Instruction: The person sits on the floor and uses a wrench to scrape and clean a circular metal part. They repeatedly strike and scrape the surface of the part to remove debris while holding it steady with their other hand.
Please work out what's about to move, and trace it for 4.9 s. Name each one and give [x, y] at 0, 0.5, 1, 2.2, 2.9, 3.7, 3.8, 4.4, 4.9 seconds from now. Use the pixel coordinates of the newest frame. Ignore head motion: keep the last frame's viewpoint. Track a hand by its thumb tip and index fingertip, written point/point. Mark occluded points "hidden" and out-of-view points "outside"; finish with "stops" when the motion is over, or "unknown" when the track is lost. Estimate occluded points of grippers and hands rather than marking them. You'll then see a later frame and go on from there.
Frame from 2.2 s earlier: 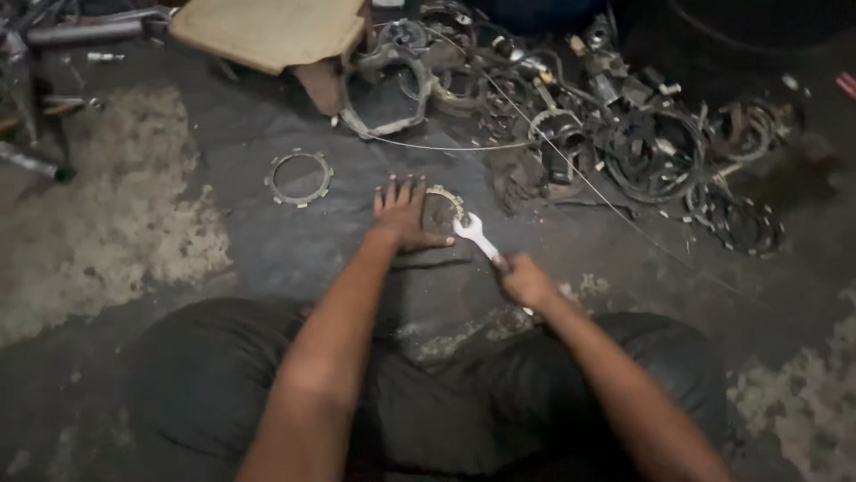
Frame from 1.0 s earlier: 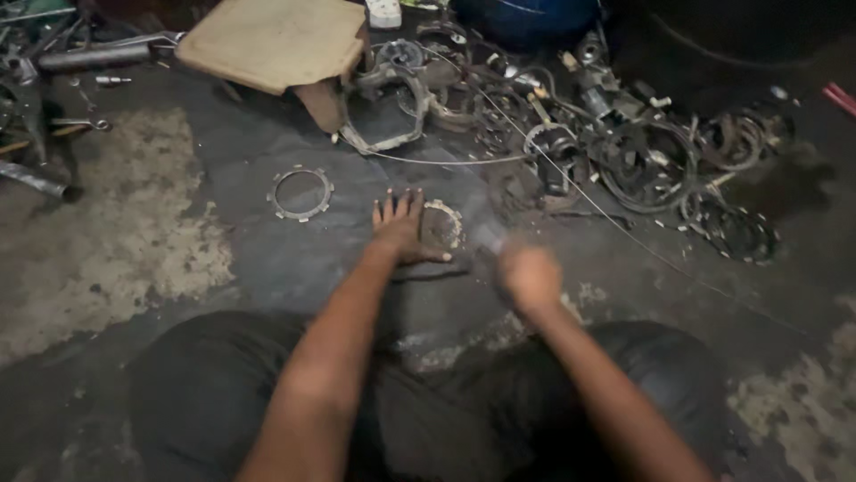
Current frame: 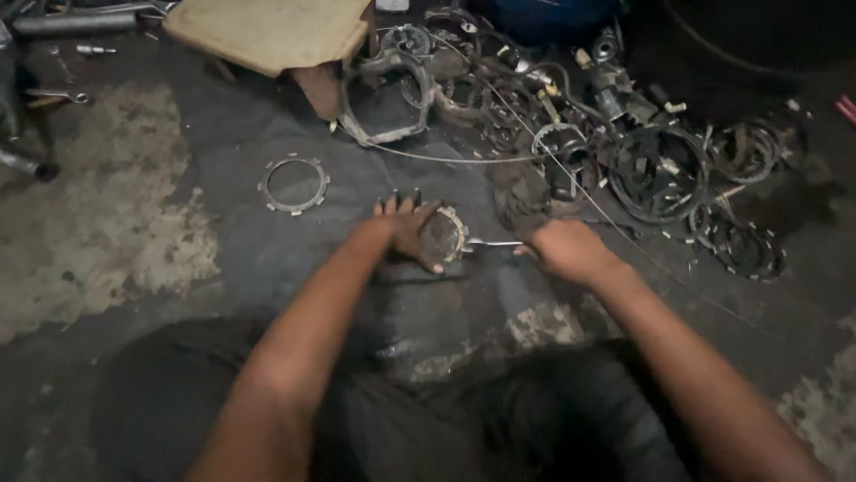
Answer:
silver open-ended wrench: [522, 245] [538, 212] [497, 266] [529, 261] [515, 188] [475, 233] [490, 213] [500, 215] [496, 235]
left hand: [436, 276]/[437, 200] [434, 274]/[445, 193] [434, 271]/[443, 190] [449, 280]/[429, 206] [459, 262]/[425, 193] [454, 272]/[419, 206] [455, 273]/[420, 206] [456, 262]/[423, 195] [457, 262]/[424, 192]
right hand: [522, 250]/[526, 245] [524, 218]/[528, 226] [500, 276]/[510, 276] [525, 262]/[519, 260] [514, 245]/[509, 202] [487, 257]/[483, 227] [490, 246]/[489, 221] [493, 256]/[490, 231] [504, 256]/[506, 211]

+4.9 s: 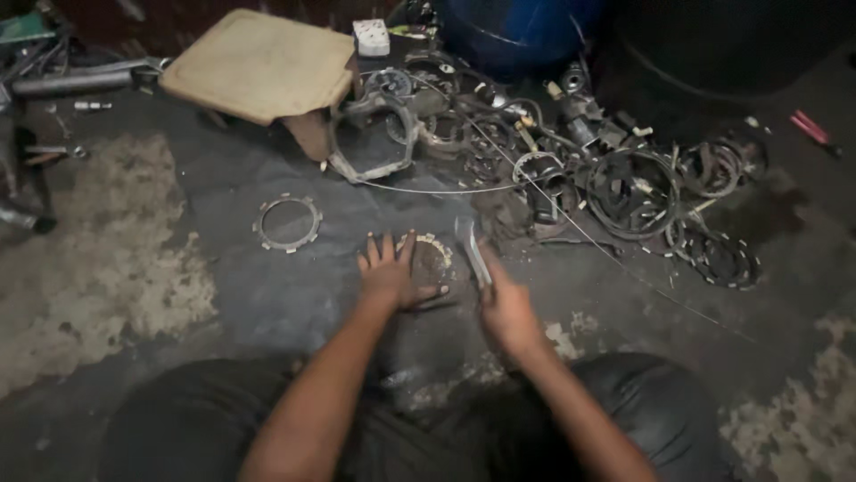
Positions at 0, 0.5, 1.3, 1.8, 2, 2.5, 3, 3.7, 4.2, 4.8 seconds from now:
silver open-ended wrench: [480, 268] [508, 254] [475, 290] [499, 265] [489, 276] [485, 281] [486, 283] [511, 255] [480, 279] [478, 267]
left hand: [445, 295]/[409, 229] [439, 299]/[418, 223] [422, 298]/[424, 230] [451, 285]/[403, 220] [449, 294]/[406, 225] [446, 303]/[421, 225] [437, 293]/[422, 224] [440, 292]/[419, 216] [427, 298]/[424, 223] [423, 300]/[416, 232]
right hand: [490, 287]/[488, 244] [506, 269]/[503, 274] [478, 296]/[495, 304] [501, 275]/[503, 274] [495, 283]/[498, 281] [488, 287]/[493, 280] [490, 288]/[492, 281] [498, 267]/[496, 271] [472, 277]/[487, 280] [497, 262]/[492, 263]

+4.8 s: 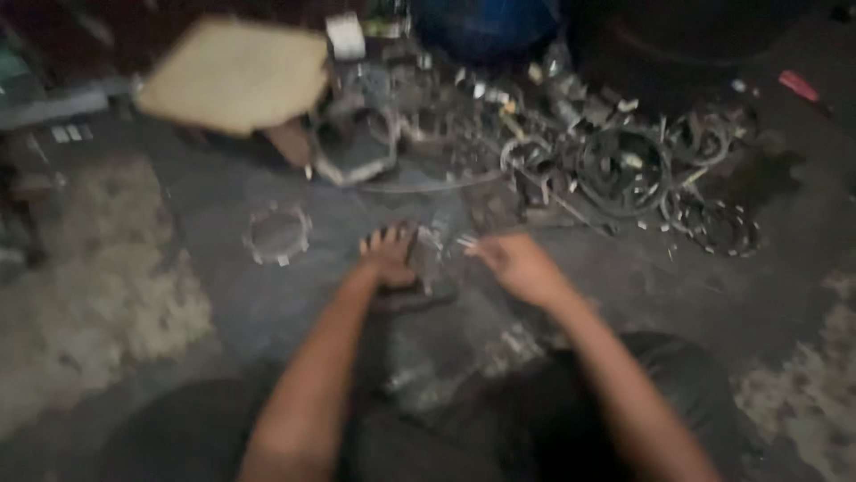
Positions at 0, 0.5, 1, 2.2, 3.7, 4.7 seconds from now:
silver open-ended wrench: [475, 246] [469, 281] [497, 255] [505, 260] [496, 256] [518, 211]
right hand: [493, 240]/[488, 241] [465, 264]/[475, 267] [465, 278]/[471, 284] [495, 264]/[496, 274] [500, 274]/[499, 268] [492, 244]/[488, 236]

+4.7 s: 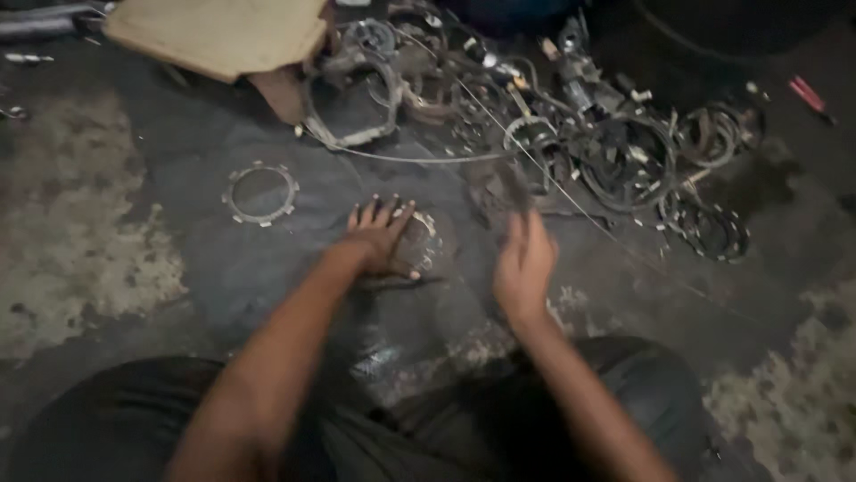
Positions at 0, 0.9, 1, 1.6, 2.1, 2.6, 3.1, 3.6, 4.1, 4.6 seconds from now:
silver open-ended wrench: [519, 208] [517, 227] [468, 290] [493, 262] [507, 234] [466, 272] [553, 235] [510, 246] [512, 215] [479, 287]
left hand: [414, 287]/[412, 208] [412, 296]/[409, 215] [415, 294]/[410, 211] [418, 287]/[411, 204] [419, 292]/[412, 209] [418, 285]/[416, 202] [407, 298]/[402, 212] [440, 284]/[398, 205] [427, 294]/[407, 209] [413, 276]/[406, 208]
right hand: [488, 241]/[484, 231] [500, 260]/[489, 266] [484, 276]/[481, 281] [487, 251]/[490, 267] [490, 262]/[480, 259] [478, 271]/[484, 280] [551, 239]/[532, 246] [508, 246]/[515, 255] [511, 240]/[509, 245] [482, 287]/[494, 301]

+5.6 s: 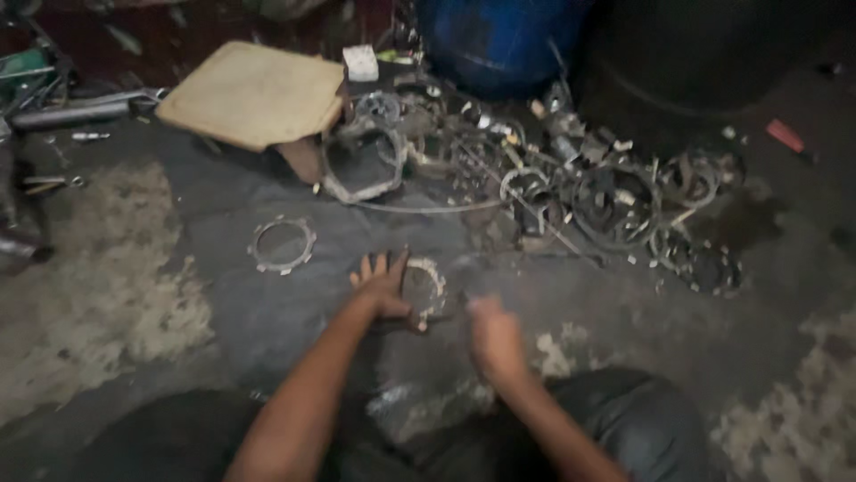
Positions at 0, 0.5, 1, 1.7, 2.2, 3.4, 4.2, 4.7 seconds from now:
silver open-ended wrench: [475, 311] [454, 319] [509, 270] [509, 265] [524, 253] [463, 287] [465, 275] [486, 293]
left hand: [410, 311]/[403, 240] [417, 330]/[404, 254] [415, 327]/[404, 252] [424, 318]/[407, 245] [423, 316]/[408, 247] [426, 315]/[406, 247] [417, 314]/[405, 243] [421, 306]/[395, 243]
right hand: [474, 303]/[478, 307] [456, 327]/[469, 336] [488, 302]/[487, 301] [510, 271]/[512, 272] [498, 281]/[494, 285] [458, 289]/[470, 288] [466, 285]/[461, 284] [486, 296]/[480, 287]

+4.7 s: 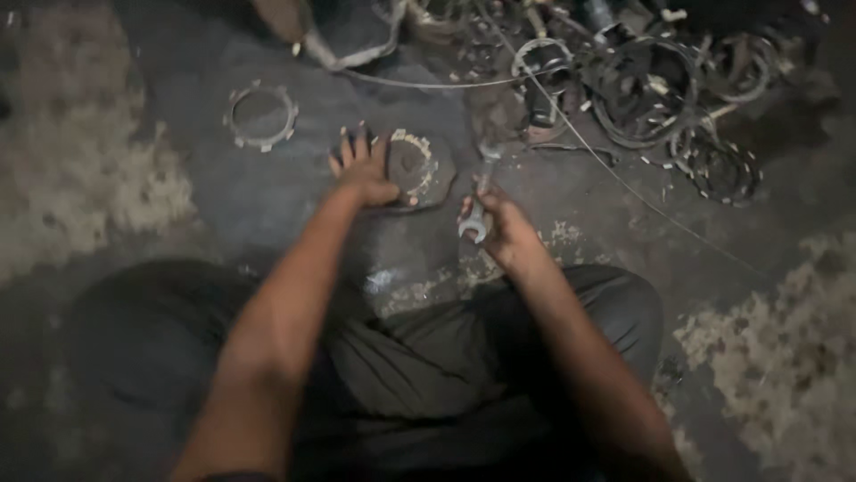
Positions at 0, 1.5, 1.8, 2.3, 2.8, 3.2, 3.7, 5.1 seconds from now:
silver open-ended wrench: [480, 195] [484, 162] [496, 170] [486, 185] [528, 126] [499, 165] [455, 214] [470, 186]
left hand: [408, 206]/[382, 131] [388, 193]/[381, 134] [385, 196]/[376, 136] [392, 208]/[377, 140] [389, 199]/[375, 138] [391, 205]/[376, 145] [396, 209]/[373, 147] [395, 214]/[379, 136]
right hand: [480, 199]/[475, 189] [481, 189]/[482, 165] [487, 202]/[483, 191] [485, 193]/[485, 196] [513, 160]/[504, 174] [469, 167]/[465, 185] [453, 215]/[463, 225] [464, 180]/[460, 168]

